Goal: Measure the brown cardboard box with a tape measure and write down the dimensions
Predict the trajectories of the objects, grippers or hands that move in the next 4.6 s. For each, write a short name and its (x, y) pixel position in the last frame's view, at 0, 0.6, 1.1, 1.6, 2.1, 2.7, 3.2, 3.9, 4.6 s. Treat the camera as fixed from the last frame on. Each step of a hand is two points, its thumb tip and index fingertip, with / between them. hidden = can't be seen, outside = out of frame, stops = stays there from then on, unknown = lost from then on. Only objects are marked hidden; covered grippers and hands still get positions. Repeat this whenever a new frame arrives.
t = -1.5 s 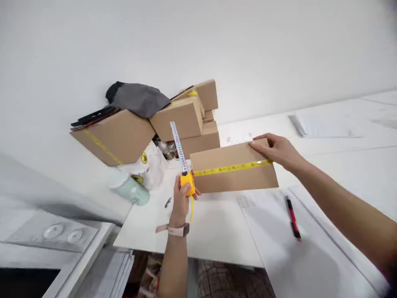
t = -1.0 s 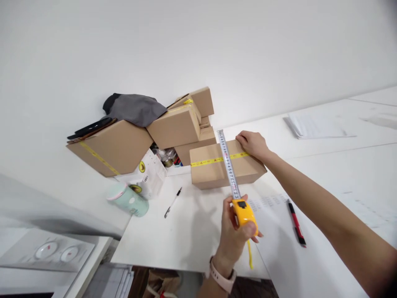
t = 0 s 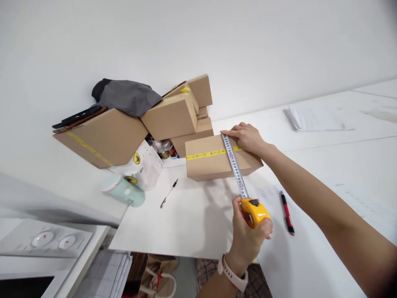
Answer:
brown cardboard box with yellow tape: (220, 157) (218, 165) (212, 168) stops
yellow tape measure: (255, 214) (260, 259) (262, 266) (263, 271) (223, 217) (219, 212) stops
red and black pen: (287, 213) (287, 213) (287, 213) (287, 213) (284, 211) (281, 199) stops
left hand: (272, 220)/(252, 202) (292, 295)/(256, 237) unknown
right hand: (237, 136)/(222, 133) (230, 143)/(234, 140) (270, 165)/(255, 160) (290, 226)/(280, 222) (280, 206)/(276, 203) (267, 188)/(262, 194) (257, 193)/(268, 200) stops

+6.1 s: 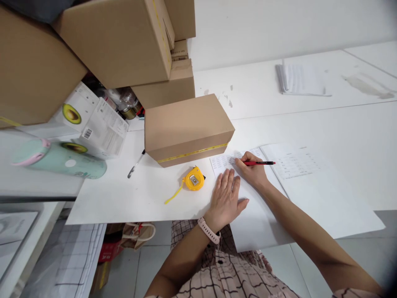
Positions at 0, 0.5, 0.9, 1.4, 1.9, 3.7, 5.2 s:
yellow tape measure: (194, 179) (194, 179) (198, 180) (197, 196) (117, 135) (208, 169) (205, 167)
red and black pen: (256, 163) (252, 170) (250, 175) (246, 186) stops
left hand: (249, 200)/(239, 178) (232, 193)/(234, 184) (206, 187)/(200, 172) (201, 201)/(196, 179) (106, 125)/(108, 123) (197, 161)/(209, 160) (205, 158)/(209, 162)
right hand: (235, 159)/(244, 166) (244, 160)/(240, 160) (241, 174)/(231, 170) (211, 182)/(211, 183) (226, 102)/(230, 102) (182, 90)/(184, 101) (180, 97)/(180, 103)

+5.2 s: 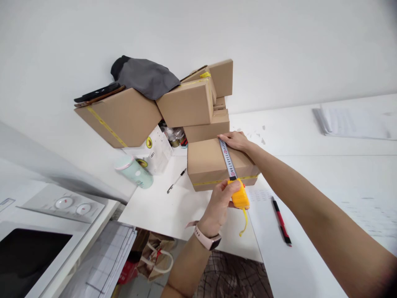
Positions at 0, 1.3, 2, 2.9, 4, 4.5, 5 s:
brown cardboard box with yellow tape: (221, 163) (223, 165) (218, 156) (211, 152) stops
yellow tape measure: (239, 194) (192, 195) (180, 164) (238, 201) (235, 192) stops
left hand: (242, 182)/(244, 188) (193, 194)/(188, 184) (174, 154)/(177, 154) (245, 196)/(239, 189) (242, 187)/(230, 171) stops
right hand: (220, 135)/(218, 138) (259, 156)/(253, 148) (230, 127)/(239, 134) (230, 130)/(216, 123) (227, 131)/(215, 128) stops

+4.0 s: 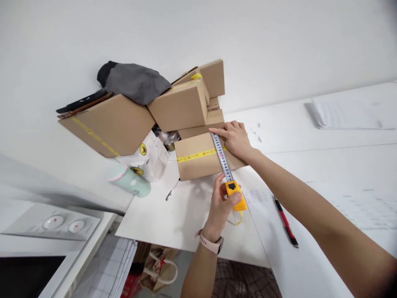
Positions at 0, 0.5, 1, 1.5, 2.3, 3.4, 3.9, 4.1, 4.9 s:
brown cardboard box with yellow tape: (208, 156) (208, 155) (208, 156) (214, 172) stops
yellow tape measure: (235, 195) (235, 195) (235, 195) (243, 221) (260, 282) (253, 262) (232, 222) (231, 220) (225, 218)
red and black pen: (285, 221) (285, 221) (285, 221) (285, 221) (285, 221) (285, 221) (288, 221) (289, 202) (309, 197)
right hand: (222, 133)/(210, 130) (223, 132)/(210, 130) (223, 133)/(210, 129) (225, 157)/(222, 150) (304, 234)/(298, 230) (290, 241)/(285, 236) (281, 210)/(276, 206) (294, 205)/(285, 197) (279, 191)/(286, 193)

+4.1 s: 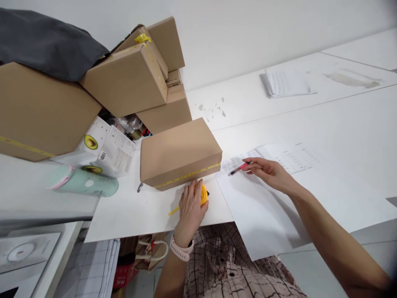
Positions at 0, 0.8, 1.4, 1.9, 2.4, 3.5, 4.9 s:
yellow tape measure: (202, 195) (197, 194) (197, 194) (197, 194) (197, 194) (197, 194) (220, 218)
red and black pen: (242, 167) (256, 160) (255, 160) (254, 160) (255, 159) (256, 159) (268, 213)
left hand: (203, 199)/(201, 179) (257, 197)/(242, 176) (254, 194)/(243, 176) stops
right hand: (248, 168)/(243, 163) (237, 159)/(243, 160) (238, 161)/(246, 165) (238, 161)/(247, 165) (239, 160)/(248, 165) (241, 159)/(249, 164) (231, 211)/(220, 207)

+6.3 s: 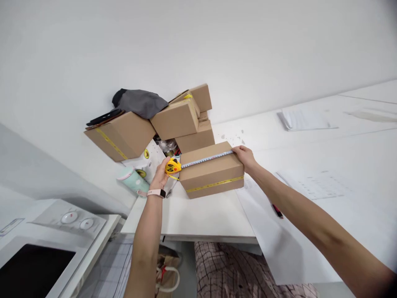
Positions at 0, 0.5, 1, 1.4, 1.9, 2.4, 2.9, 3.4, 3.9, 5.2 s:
brown cardboard box with yellow tape: (212, 170) (242, 158) (228, 159) (225, 159) (221, 160) (221, 160) (221, 160) (221, 160) (221, 160) (227, 159)
yellow tape measure: (173, 167) (206, 155) (194, 154) (190, 155) (185, 155) (186, 155) (186, 155) (208, 188) (234, 185) (197, 184)
left hand: (171, 156)/(173, 160) (204, 144)/(204, 148) (195, 144)/(194, 148) (189, 145)/(188, 148) (184, 147)/(184, 147) (185, 148)/(186, 149) (186, 148)/(187, 149) (209, 183)/(212, 170) (224, 168)/(232, 174) (194, 179)/(195, 172)
right hand: (232, 149)/(235, 152) (265, 136)/(269, 138) (255, 146)/(257, 148) (248, 145)/(250, 147) (244, 146)/(249, 147) (244, 146)/(249, 147) (244, 146)/(249, 153) (243, 127)/(247, 132) (216, 139)/(222, 140) (253, 153)/(250, 144)

